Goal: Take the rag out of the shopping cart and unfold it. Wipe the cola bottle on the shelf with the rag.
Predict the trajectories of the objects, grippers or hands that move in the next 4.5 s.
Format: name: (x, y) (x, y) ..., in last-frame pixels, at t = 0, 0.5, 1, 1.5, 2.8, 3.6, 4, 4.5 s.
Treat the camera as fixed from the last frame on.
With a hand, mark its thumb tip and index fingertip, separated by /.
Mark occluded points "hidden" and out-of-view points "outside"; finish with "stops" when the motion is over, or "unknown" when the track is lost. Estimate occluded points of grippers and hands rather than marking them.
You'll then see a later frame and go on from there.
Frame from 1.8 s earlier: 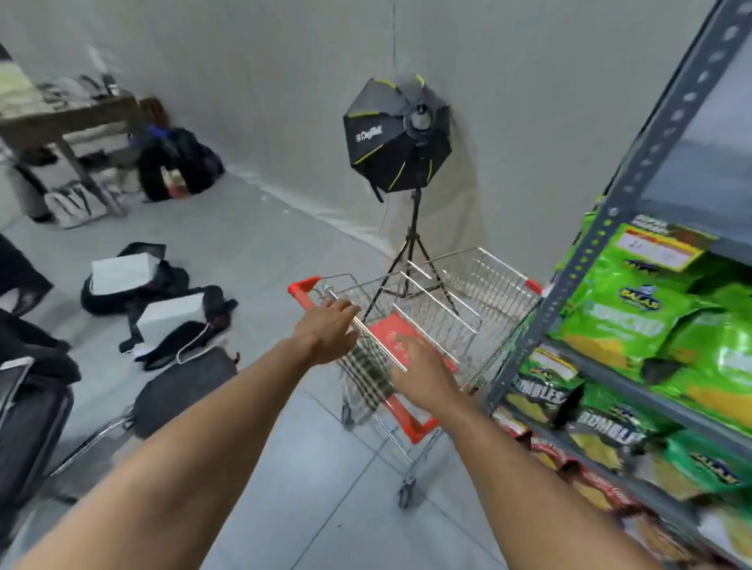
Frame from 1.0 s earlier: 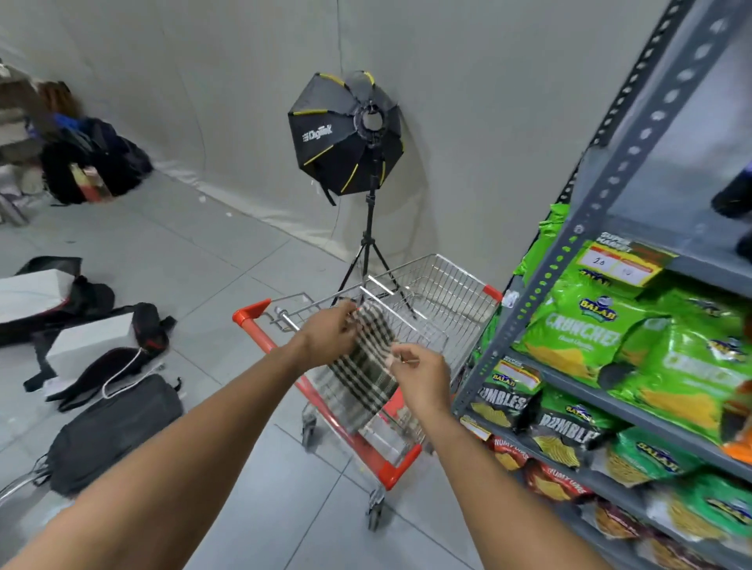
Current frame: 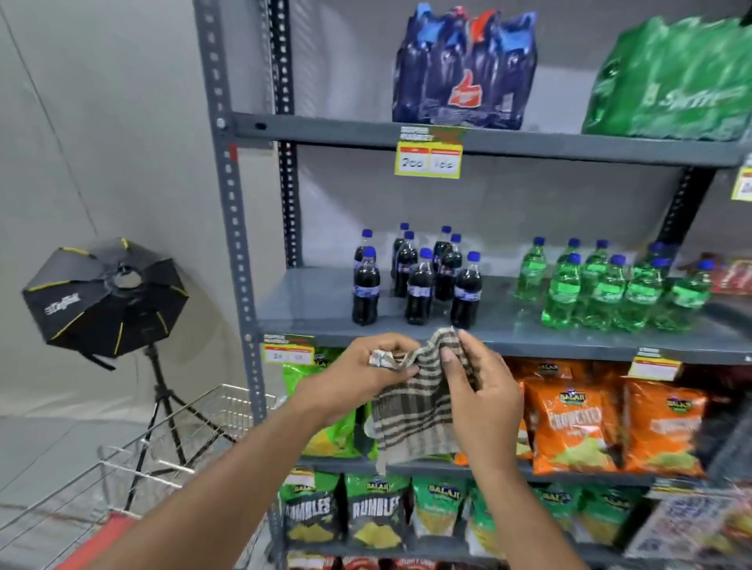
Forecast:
checkered cloth rag: (417, 405) (478, 363) (430, 332) (396, 327) (369, 325) (376, 306) (370, 331) (373, 316)
left hand: (419, 370)/(425, 358) (465, 356)/(465, 322) (435, 313)/(439, 296) (366, 271)/(364, 255) (371, 246)/(385, 248) stops
right hand: (447, 353)/(453, 332) (495, 330)/(494, 313) (438, 318)/(459, 289) (417, 302)/(425, 289) (385, 308)/(378, 298) (382, 285)/(372, 278) (376, 317)/(367, 307) (380, 302)/(372, 290)

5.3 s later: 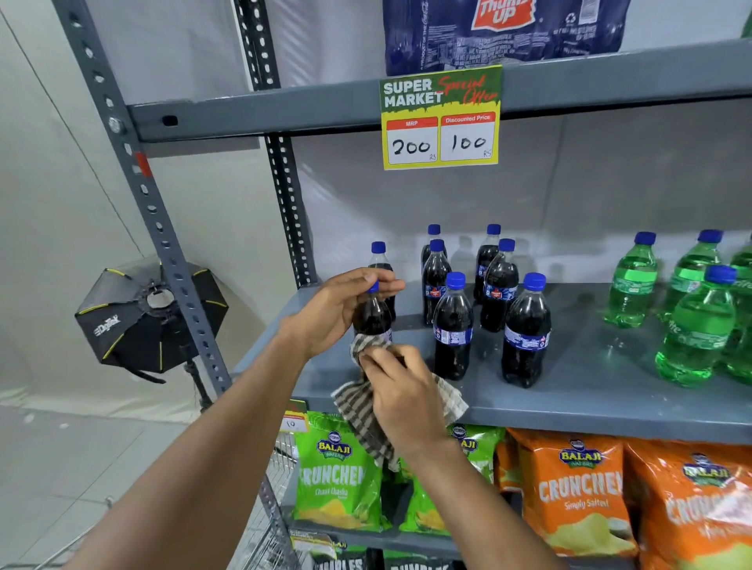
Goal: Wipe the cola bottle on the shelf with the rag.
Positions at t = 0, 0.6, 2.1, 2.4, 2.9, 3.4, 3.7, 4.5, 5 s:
checkered cloth rag: (367, 405) (398, 426) (516, 416) (534, 375) (523, 377) (523, 419) (530, 392) (536, 393) (568, 431)
left hand: (373, 275)/(394, 275) (377, 256)/(393, 242) (548, 279)/(567, 279) (549, 279)/(568, 278) (546, 280)/(563, 275) (550, 278)/(571, 271) (548, 279)/(562, 273) stops
right hand: (374, 368)/(365, 356) (418, 381)/(407, 368) (542, 393)/(523, 367) (556, 331)/(551, 308) (552, 332)/(551, 309) (547, 375)/(546, 358) (544, 340)/(545, 323) (545, 331)/(544, 315) (578, 375)/(577, 359)

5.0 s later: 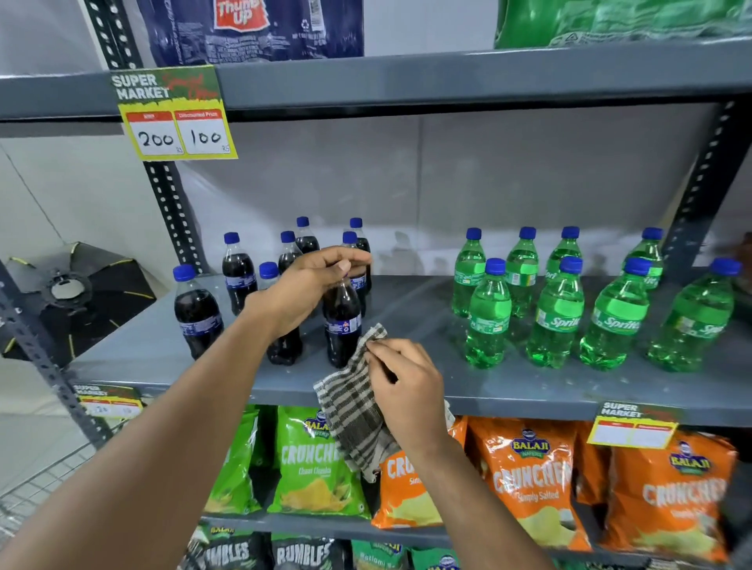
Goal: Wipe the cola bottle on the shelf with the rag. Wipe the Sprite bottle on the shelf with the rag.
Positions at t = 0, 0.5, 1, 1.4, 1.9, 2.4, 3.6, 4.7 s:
checkered cloth rag: (355, 409) (463, 402) (465, 368) (459, 397) (471, 367) (465, 379) (465, 390) (484, 389)
left hand: (347, 269)/(368, 261) (470, 239)/(481, 220) (509, 263)/(536, 257) (506, 261)/(537, 256) (510, 262)/(541, 259) (510, 261)/(540, 259) (511, 261)/(542, 261) (507, 238)/(531, 233)
right hand: (375, 358)/(373, 343) (490, 354)/(496, 338) (489, 312)/(490, 295) (487, 354)/(485, 343) (493, 316)/(496, 299) (482, 326)/(485, 310) (490, 344)/(490, 330) (518, 341)/(525, 327)

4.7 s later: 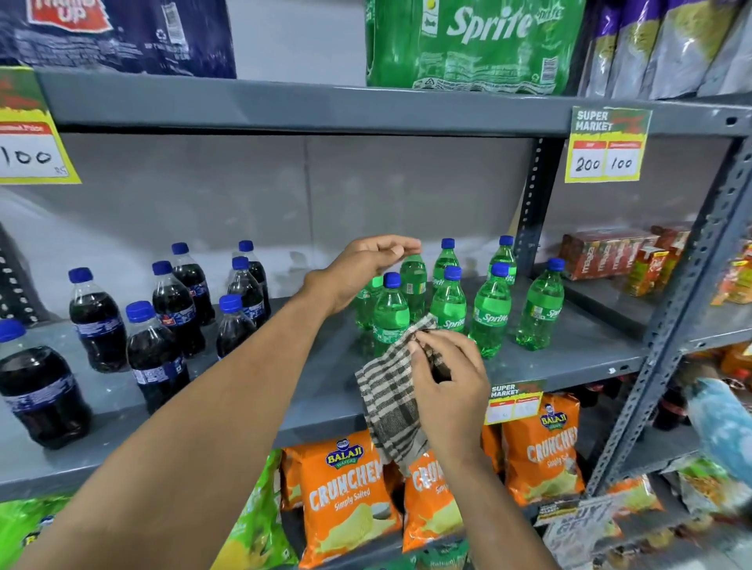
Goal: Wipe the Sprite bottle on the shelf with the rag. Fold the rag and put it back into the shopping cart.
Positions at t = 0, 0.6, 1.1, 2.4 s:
checkered cloth rag: (394, 400) (305, 459) outside hidden
left hand: (397, 254)/(416, 248) (301, 346)/(315, 328) outside unknown
right hand: (417, 348)/(422, 334) (297, 380)/(319, 364) outside outside

